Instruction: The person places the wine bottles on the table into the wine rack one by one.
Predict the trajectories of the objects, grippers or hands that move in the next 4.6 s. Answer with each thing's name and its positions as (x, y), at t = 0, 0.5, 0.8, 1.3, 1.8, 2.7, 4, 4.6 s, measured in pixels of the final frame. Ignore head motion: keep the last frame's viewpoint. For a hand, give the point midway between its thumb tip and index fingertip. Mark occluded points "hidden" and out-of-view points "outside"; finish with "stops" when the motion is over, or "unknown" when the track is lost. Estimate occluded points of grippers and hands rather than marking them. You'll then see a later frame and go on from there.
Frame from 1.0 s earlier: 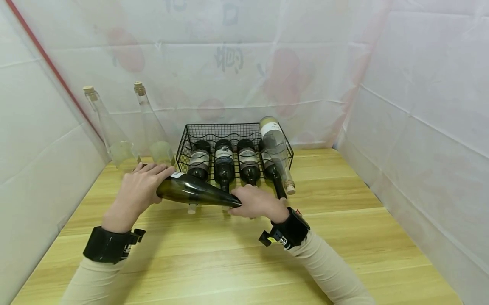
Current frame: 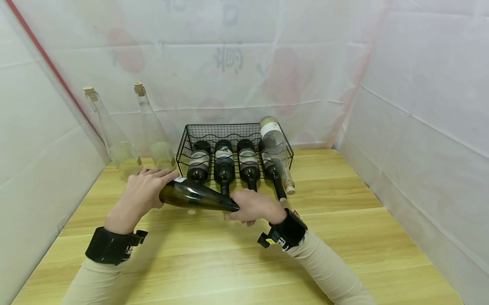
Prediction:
dark green wine bottle with white label: (190, 194) (189, 193) (190, 192) (192, 188) (198, 181) (207, 161) (219, 153) (221, 151)
left hand: (169, 189) (168, 187) (169, 186) (173, 184) (176, 174) (178, 165) stops
right hand: (231, 220) (230, 214) (232, 211) (234, 208) (238, 202) (251, 193) (241, 176) (237, 173)

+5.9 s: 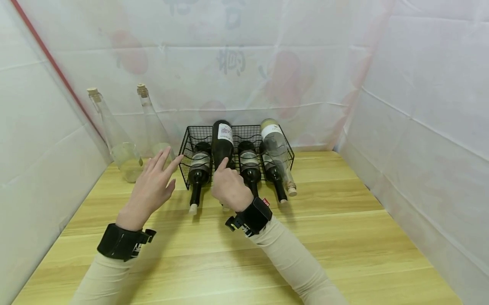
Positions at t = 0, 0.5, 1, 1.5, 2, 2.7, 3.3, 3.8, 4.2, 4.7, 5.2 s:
right hand: (224, 172) (220, 174) (218, 198) (215, 198) (215, 190) (217, 186) (217, 185) (215, 186) (203, 211) (212, 236) (214, 257)

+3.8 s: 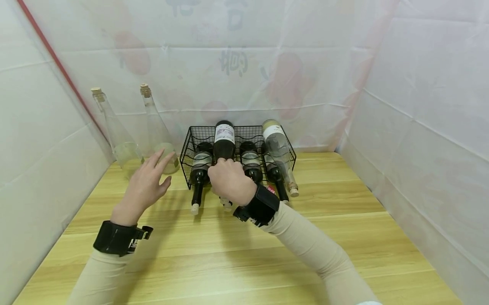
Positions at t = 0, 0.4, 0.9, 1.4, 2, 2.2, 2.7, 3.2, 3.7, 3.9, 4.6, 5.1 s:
clear corked wine bottle: (160, 136) (160, 136) (160, 136) (160, 136) (160, 135) (160, 135) (162, 136) (157, 145) (166, 164) (174, 177) (188, 203) (193, 214)
left hand: (171, 166) (159, 154) (149, 133) (156, 137) (164, 148) (165, 152) (165, 154) (161, 160) (162, 182) (163, 187) (163, 198) (166, 215)
right hand: (216, 186) (205, 210) (214, 235) (215, 257) (218, 260) (219, 260) (221, 258) (222, 255) (226, 249) (230, 248) (251, 246) (259, 244)

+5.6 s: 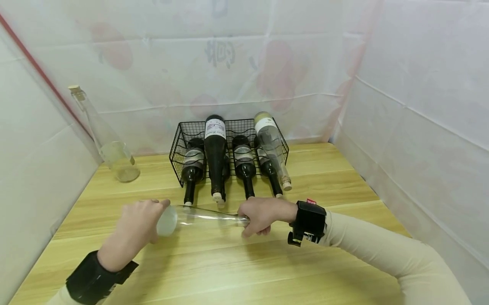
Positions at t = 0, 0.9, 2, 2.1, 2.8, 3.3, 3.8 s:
clear corked wine bottle: (188, 219) (196, 226) (198, 214) (198, 213) (192, 210) (190, 185) (217, 154)
left hand: (160, 225) (171, 232) (169, 225) (163, 226) (167, 262) (174, 255) (173, 255)
right hand: (250, 236) (251, 231) (260, 216) (260, 215) (259, 214) (259, 206) (272, 187)

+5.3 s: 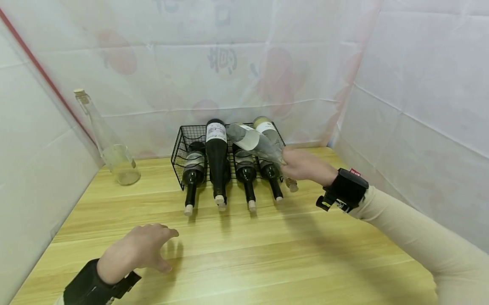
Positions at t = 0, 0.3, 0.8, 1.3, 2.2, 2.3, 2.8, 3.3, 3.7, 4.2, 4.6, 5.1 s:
clear corked wine bottle: (258, 144) (257, 146) (251, 149) (245, 150) stops
left hand: (174, 256) (174, 256) (174, 256) (175, 256) (183, 253) stops
right hand: (288, 168) (278, 157) (254, 171) (245, 177) (239, 176) (239, 174) (240, 177) (239, 182) (240, 181) (241, 183) (243, 181) (244, 180)

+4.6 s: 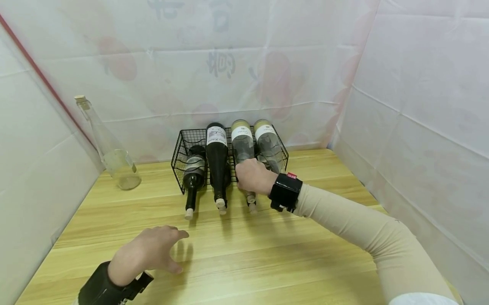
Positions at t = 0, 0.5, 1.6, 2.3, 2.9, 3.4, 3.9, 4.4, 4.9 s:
clear corked wine bottle: (108, 146) (108, 146) (108, 146) (108, 146) (109, 145) (109, 144) (110, 147) (122, 149) (143, 164)
left hand: (185, 258) (185, 257) (135, 188) (115, 169) (117, 166) (120, 162) (121, 166) (128, 169) (136, 172)
right hand: (245, 184) (245, 183) (234, 192) (244, 235) (245, 245) (247, 245) (245, 246) (245, 246) (248, 242)

